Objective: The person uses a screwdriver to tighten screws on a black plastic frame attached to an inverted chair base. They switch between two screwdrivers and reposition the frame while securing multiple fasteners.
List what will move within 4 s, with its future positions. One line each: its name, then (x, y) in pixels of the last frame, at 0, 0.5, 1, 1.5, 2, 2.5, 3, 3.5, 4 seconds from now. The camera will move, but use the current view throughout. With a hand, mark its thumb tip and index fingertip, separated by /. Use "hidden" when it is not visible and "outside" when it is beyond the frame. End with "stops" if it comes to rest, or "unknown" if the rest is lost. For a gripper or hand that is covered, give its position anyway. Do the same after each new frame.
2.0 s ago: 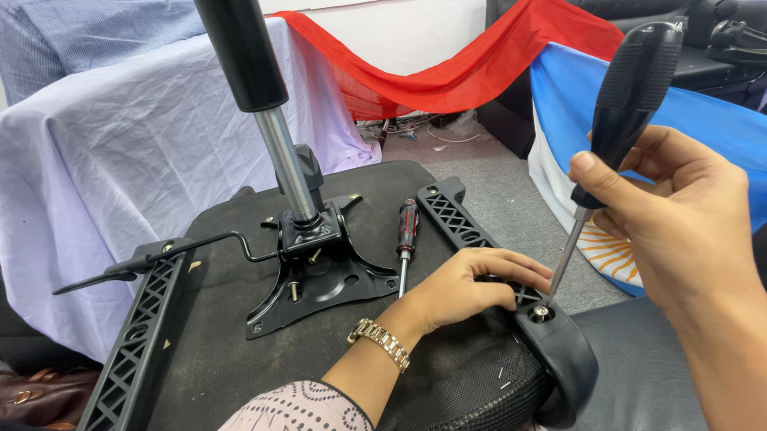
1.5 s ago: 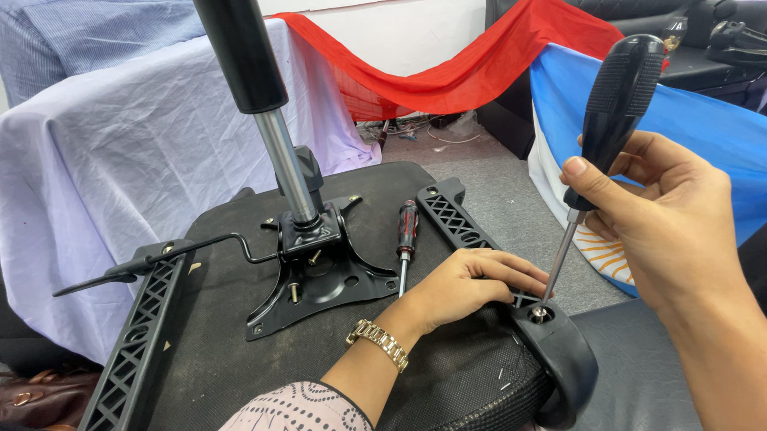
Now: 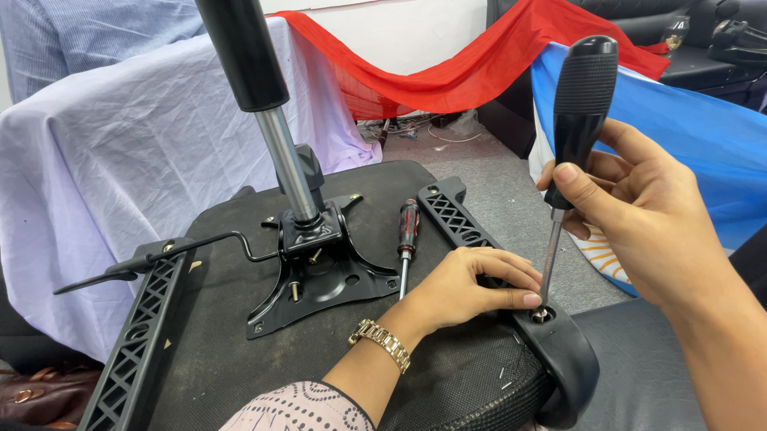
large black-handled flathead screwdriver: (568, 174) (581, 176) (567, 177) (584, 176) (587, 178) (575, 170) (585, 172) stops
left hand: (531, 305)/(537, 295) (531, 292)/(536, 288) (532, 301)/(537, 293) (538, 304)/(546, 294) (515, 314)/(536, 303) (525, 305)/(544, 299) (536, 298)/(543, 297) stops
right hand: (558, 165)/(554, 120) (574, 160)/(590, 121) (556, 165)/(559, 114) (568, 163)/(581, 120) (569, 166)/(593, 123) (565, 161)/(578, 126) (577, 155)/(603, 107) (566, 162)/(603, 118) (564, 161)/(612, 114)

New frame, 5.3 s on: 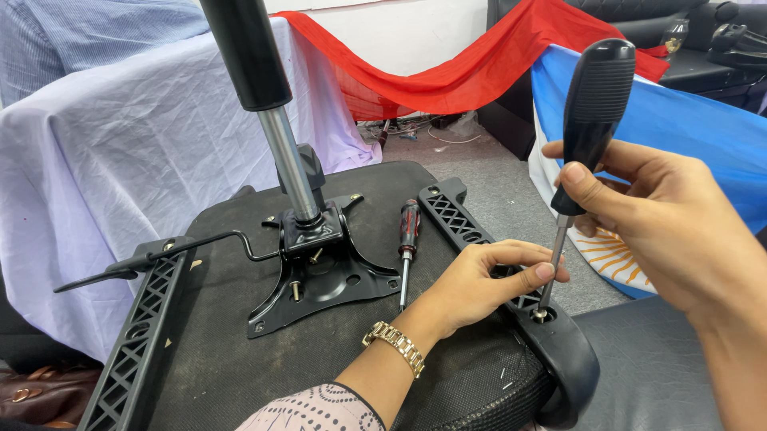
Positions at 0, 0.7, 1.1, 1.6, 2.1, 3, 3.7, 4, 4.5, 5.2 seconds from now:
large black-handled flathead screwdriver: (575, 177) (566, 180) (560, 183) (558, 179) (557, 178) (560, 178) (574, 178) (567, 178) (573, 178) (595, 180)
left hand: (552, 272)/(563, 275) (471, 211)/(506, 220) (442, 211)/(464, 213) (536, 291)/(540, 278) (539, 291)/(538, 280) (540, 293)/(539, 284) (471, 226)/(491, 223) (473, 227)/(491, 224) (475, 228)/(491, 224) (549, 329)/(542, 311)
right hand: (567, 171)/(553, 159) (561, 175)/(548, 157) (556, 189)/(553, 160) (561, 175)/(546, 153) (564, 169)/(538, 161) (554, 168)/(541, 154) (565, 172)/(557, 158) (562, 167)/(542, 152) (561, 175)/(549, 156) (574, 166)/(592, 151)

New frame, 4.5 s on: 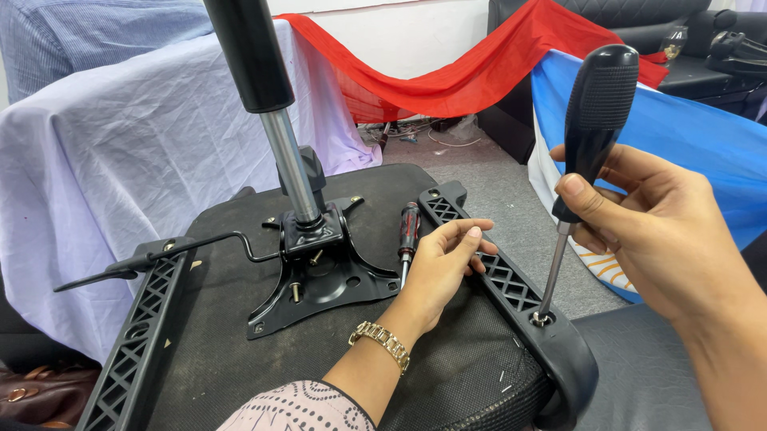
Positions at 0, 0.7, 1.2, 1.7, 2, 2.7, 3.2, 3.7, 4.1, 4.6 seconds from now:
large black-handled flathead screwdriver: (578, 182) (600, 184) (635, 173) (586, 196) (521, 234) (465, 196) (463, 174) (447, 216) (433, 244) (432, 241)
red and black screwdriver: (407, 248) (407, 248) (407, 248) (407, 248) (407, 248) (407, 248) (407, 248) (420, 220) (396, 201) (455, 159)
left hand: (477, 231)/(493, 227) (552, 333)/(544, 314) (555, 314)/(543, 294) (424, 197)/(420, 196) (389, 260)/(384, 263) (427, 244)/(411, 230) (400, 216)/(404, 221) (431, 236)/(410, 242) (408, 196)/(389, 217) (455, 182)/(448, 158)
right hand: (565, 179)/(553, 160) (578, 170)/(596, 155) (625, 157)/(646, 144) (598, 148)/(577, 156) (516, 194)/(502, 198) (470, 164)/(457, 176) (475, 154)/(467, 168) (433, 216)/(448, 182) (427, 237)/(431, 213) (457, 154)/(455, 170)

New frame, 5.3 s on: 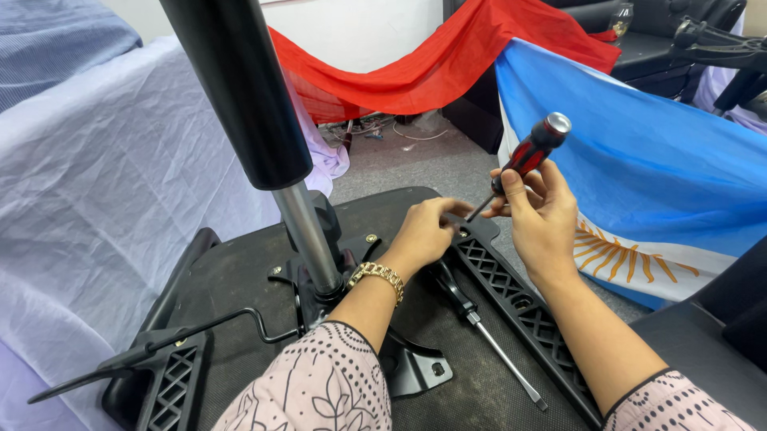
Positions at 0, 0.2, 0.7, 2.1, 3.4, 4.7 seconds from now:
red and black screwdriver: (513, 171) (511, 171) (495, 166) (460, 165) (467, 161) (457, 163)
left hand: (459, 226)/(469, 207) (468, 222)/(468, 206) (472, 214)/(474, 206) (464, 218)/(459, 212) (427, 236)/(457, 225) (425, 238)/(446, 222)
right hand: (507, 171)/(509, 163) (504, 173)/(507, 162) (483, 164)/(498, 153) (451, 168)/(460, 157) (446, 153)/(472, 93) (448, 132)/(446, 99)

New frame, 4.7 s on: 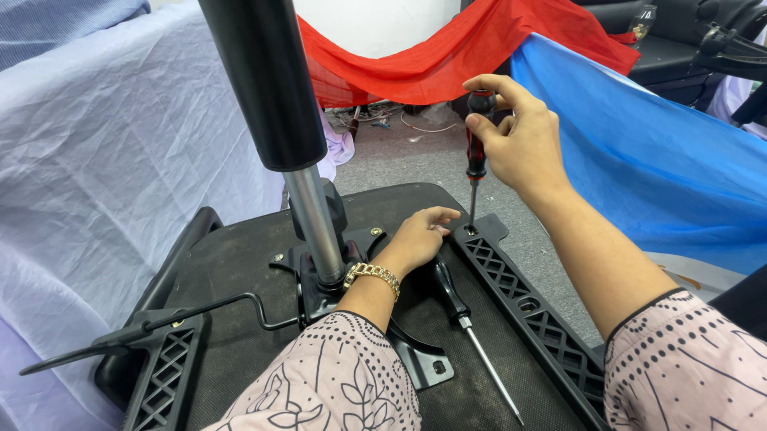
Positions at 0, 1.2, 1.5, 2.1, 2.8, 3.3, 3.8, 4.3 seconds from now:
left hand: (435, 230)/(456, 216) (423, 230)/(436, 207) (413, 223)/(420, 210) (417, 222)/(425, 213) (420, 221)/(429, 214) (421, 222)/(430, 216) (423, 227)/(434, 219) (427, 233)/(438, 222)
right hand: (471, 123)/(472, 88) (474, 116)/(476, 81) (465, 118)/(482, 79) (480, 116)/(488, 80) (465, 119)/(485, 81) (476, 111)/(481, 77) stops

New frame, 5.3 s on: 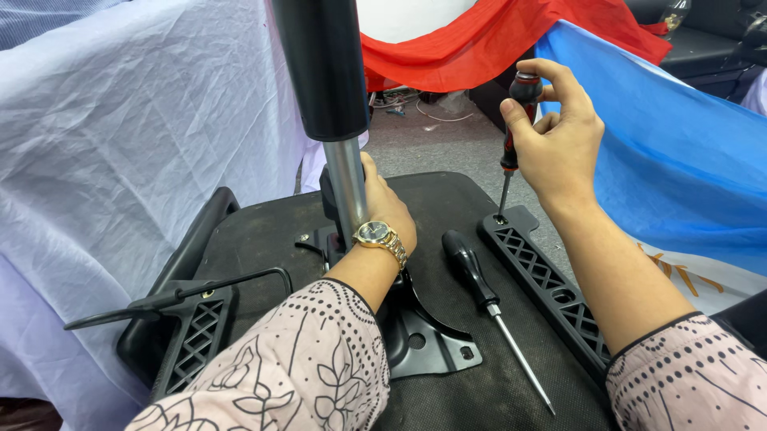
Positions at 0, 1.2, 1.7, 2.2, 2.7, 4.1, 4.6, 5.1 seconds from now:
left hand: (392, 239)/(390, 208) (379, 243)/(378, 213) (383, 245)/(380, 215) (379, 246)/(378, 219) (382, 244)/(377, 216) (436, 207)/(427, 217) (434, 209)/(428, 223) (434, 210)/(429, 227)
right hand: (504, 105)/(522, 67) (514, 102)/(524, 62) (507, 108)/(517, 63) (505, 110)/(513, 70) (507, 105)/(517, 69) (505, 100)/(512, 62) (520, 99)/(527, 54) (514, 98)/(519, 59)

